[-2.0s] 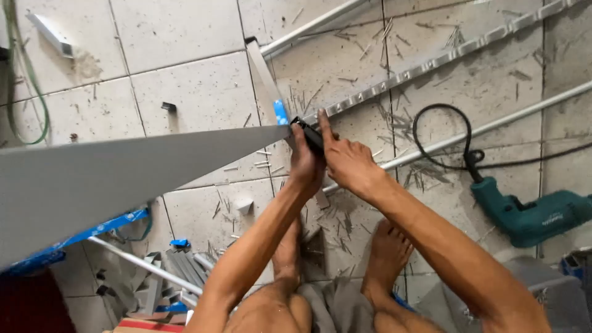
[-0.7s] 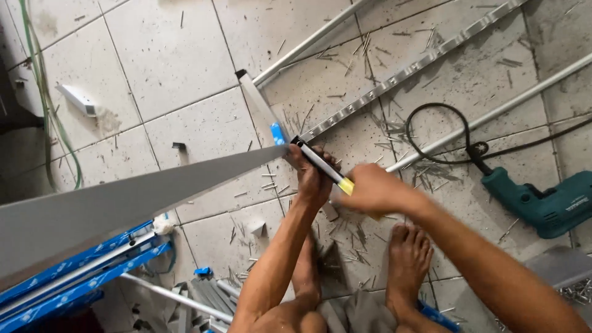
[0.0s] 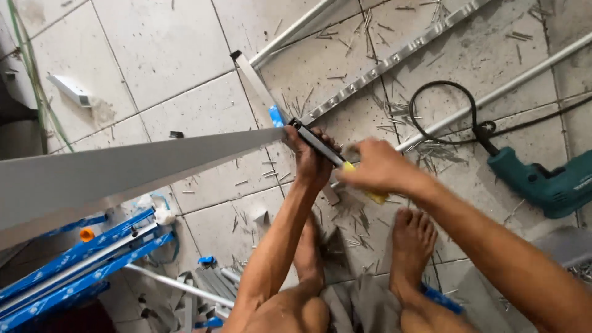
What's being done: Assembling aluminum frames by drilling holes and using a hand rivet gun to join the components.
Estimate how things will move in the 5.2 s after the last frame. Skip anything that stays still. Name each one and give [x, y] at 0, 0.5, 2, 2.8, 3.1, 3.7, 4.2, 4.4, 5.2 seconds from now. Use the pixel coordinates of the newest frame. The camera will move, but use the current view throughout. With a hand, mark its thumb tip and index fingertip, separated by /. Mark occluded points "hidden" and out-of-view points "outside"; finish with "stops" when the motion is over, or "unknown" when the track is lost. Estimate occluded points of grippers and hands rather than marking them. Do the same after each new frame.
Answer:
hand rivet gun with yellow grips: [322, 148] [329, 140] [454, 211] stops
aluminum frame assembly: [283, 132] [289, 134] [295, 125] [297, 124] [300, 128] [303, 127] [303, 124] [304, 122] [310, 154]
left hand: [283, 129]/[318, 133] [294, 110]/[331, 124] [234, 47]/[238, 48] [246, 49]/[245, 48] [243, 38]/[241, 64] [248, 41]/[245, 73] [263, 72]/[246, 59] [259, 70]/[243, 54] [248, 176]/[238, 163]
right hand: [338, 180]/[349, 168] [336, 173]/[348, 172] [334, 198]/[333, 176] [338, 201]/[334, 178] [339, 206]/[340, 182] [346, 208]/[345, 188] [345, 204]/[343, 191] [345, 201]/[344, 185] [417, 234]/[408, 215]

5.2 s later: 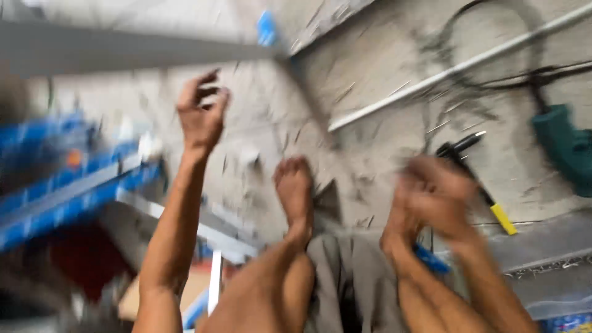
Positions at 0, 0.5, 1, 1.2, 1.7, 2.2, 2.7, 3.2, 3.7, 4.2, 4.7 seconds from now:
teal corded electric drill: [566, 148] [566, 148] [566, 148] [566, 148] [566, 148] [566, 148] [566, 148] [566, 148] outside [522, 118] [402, 65]
aluminum frame assembly: [279, 52] [279, 52] [263, 25] [259, 19] [263, 21] [255, 26] [259, 37] [272, 41] [260, 38] [254, 31] [244, 35]
small aluminum angle bracket: [250, 159] [263, 126] [302, 28] [282, 25] [281, 30] hidden hidden hidden hidden hidden [278, 44]
left hand: [226, 92]/[216, 73] [308, 168]/[306, 153] [288, 71]/[263, 53] [283, 49]/[274, 55] [283, 43]/[272, 53] [287, 57]/[271, 40] [291, 55]/[284, 50] [286, 57]/[284, 56] [275, 56]/[273, 55] stops
right hand: [407, 187]/[402, 164] [328, 181]/[336, 154] [302, 33]/[300, 15] [294, 20]/[288, 18] [284, 29]/[282, 24] [286, 45]/[288, 33] [290, 53]/[285, 23] [570, 158]/[543, 153] outside [500, 170]/[588, 123] [406, 92]/[432, 34]

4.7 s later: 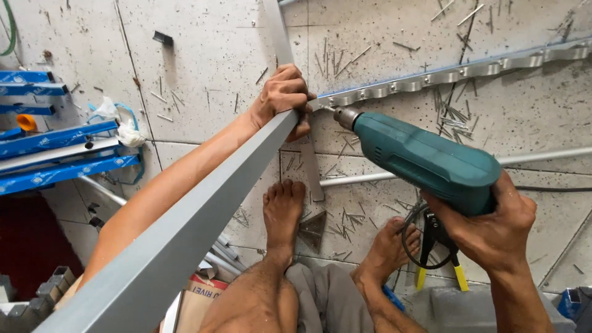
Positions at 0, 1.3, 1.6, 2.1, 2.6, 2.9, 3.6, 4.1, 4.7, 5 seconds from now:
teal corded electric drill: [426, 162] [404, 139] [388, 139] [374, 144] [369, 144] [370, 142] [364, 139] [369, 133] [572, 256] [541, 274]
aluminum frame assembly: [298, 111] [301, 116] [304, 113] [305, 116] [303, 118] [303, 117] [303, 116] [304, 113] [298, 88] [309, 91]
left hand: [309, 118]/[304, 112] [311, 122]/[309, 115] [314, 123]/[312, 115] [317, 127]/[312, 116] [317, 129]/[315, 116] [319, 129]/[314, 117] [316, 125]/[313, 115] [316, 124]/[315, 110] [303, 91]/[310, 68] [293, 116]/[259, 61]
right hand: [431, 196]/[466, 158] [427, 182]/[447, 116] [421, 180]/[421, 119] [411, 184]/[406, 118] [413, 189]/[403, 121] [417, 186]/[405, 118] [412, 183]/[400, 116] [416, 167]/[401, 102] [543, 275]/[530, 261] [531, 278]/[515, 264]

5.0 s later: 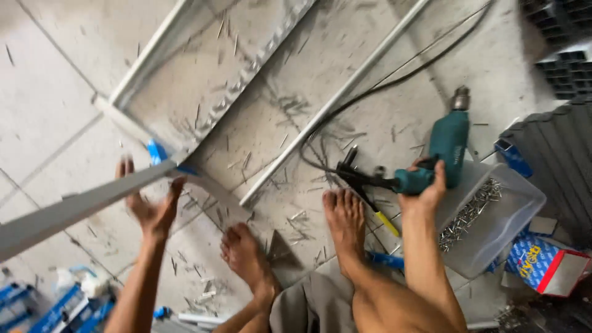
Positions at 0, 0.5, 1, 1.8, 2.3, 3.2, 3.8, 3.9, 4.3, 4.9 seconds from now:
hand rivet gun with yellow grips: [361, 185] [369, 172] [323, 211] [263, 237] [271, 232] [262, 222] [208, 166] [212, 164] [201, 160] [228, 169]
teal corded electric drill: [446, 153] [438, 143] stops
left hand: [186, 182]/[127, 164] [264, 217]/[263, 204] [337, 184]/[339, 174] [274, 232]/[263, 223] [267, 229]/[264, 224] [276, 199]/[274, 164] [180, 148]/[174, 153] [183, 147]/[177, 148] [175, 154]/[153, 152] [186, 141]/[220, 146]
right hand: [447, 160]/[434, 159] [359, 183]/[373, 168] [333, 206]/[329, 182] [339, 205]/[334, 182] [281, 233]/[273, 228] [272, 234]/[277, 211] [227, 174]/[224, 150] [231, 173]/[229, 146] [233, 172]/[224, 141] [246, 207]/[258, 190]

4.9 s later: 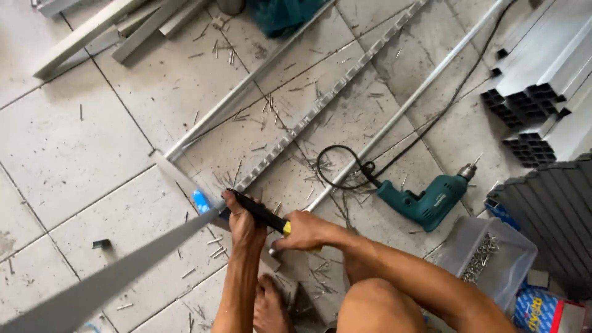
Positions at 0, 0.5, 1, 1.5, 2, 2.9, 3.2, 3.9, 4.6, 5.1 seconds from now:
hand rivet gun with yellow grips: [264, 215] [266, 212] [266, 216] [263, 212] [313, 192] [383, 263] stops
teal corded electric drill: [431, 201] [431, 201] [431, 201] [431, 201] [431, 201] [431, 201] [445, 198] [339, 193] [276, 202] [257, 191]
aluminum frame assembly: [217, 211] [221, 212] [221, 213] [226, 215] [222, 223] [217, 222] [216, 223] [207, 232] [205, 231] [203, 228]
left hand: [222, 193]/[248, 198] [223, 194]/[249, 202] [221, 193]/[251, 198] [222, 190]/[254, 195] [273, 197]/[276, 194] [220, 221]/[210, 218] [218, 223]/[211, 220] [222, 225]/[202, 218] [218, 231]/[210, 222] [219, 225]/[210, 206]
right hand: [277, 250]/[283, 236] [274, 230]/[286, 236] [288, 233]/[295, 234] [281, 241]/[289, 238] [322, 246]/[339, 250] [417, 206]/[392, 211] [441, 205]/[422, 206] [356, 223]/[359, 191] [312, 227]/[301, 189] [298, 217]/[282, 180]

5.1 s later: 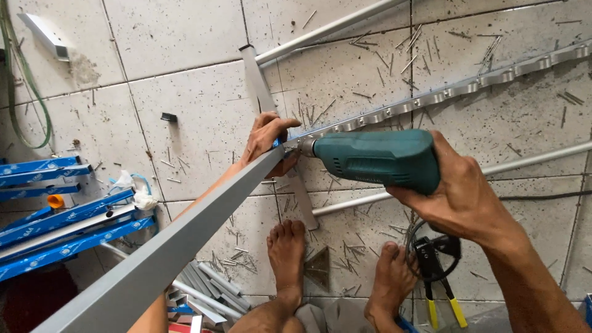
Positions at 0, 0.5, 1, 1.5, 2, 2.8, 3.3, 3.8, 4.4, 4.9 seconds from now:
teal corded electric drill: [379, 159] [413, 160] [424, 167] [419, 170] [419, 166] [430, 165] [428, 163] [426, 163] [446, 164] outside
aluminum frame assembly: [285, 148] [295, 150] [292, 154] [290, 159] [290, 161] [291, 161] [293, 164] [294, 166] [301, 162] [296, 149]
left hand: [299, 150]/[300, 126] [303, 157]/[306, 126] [301, 154]/[305, 128] [299, 155]/[305, 132] [298, 159]/[309, 133] [300, 160]/[311, 135] [301, 160]/[312, 135] [303, 162]/[316, 138] [302, 159]/[311, 130] [306, 136]/[290, 102]
right hand: [392, 196]/[399, 145] [377, 184]/[388, 131] [387, 184]/[393, 133] [385, 186]/[414, 113] [385, 187]/[412, 115] [387, 185]/[393, 136] [389, 183]/[398, 135] [387, 178]/[391, 137] [394, 180]/[400, 142] [557, 247]/[554, 223]

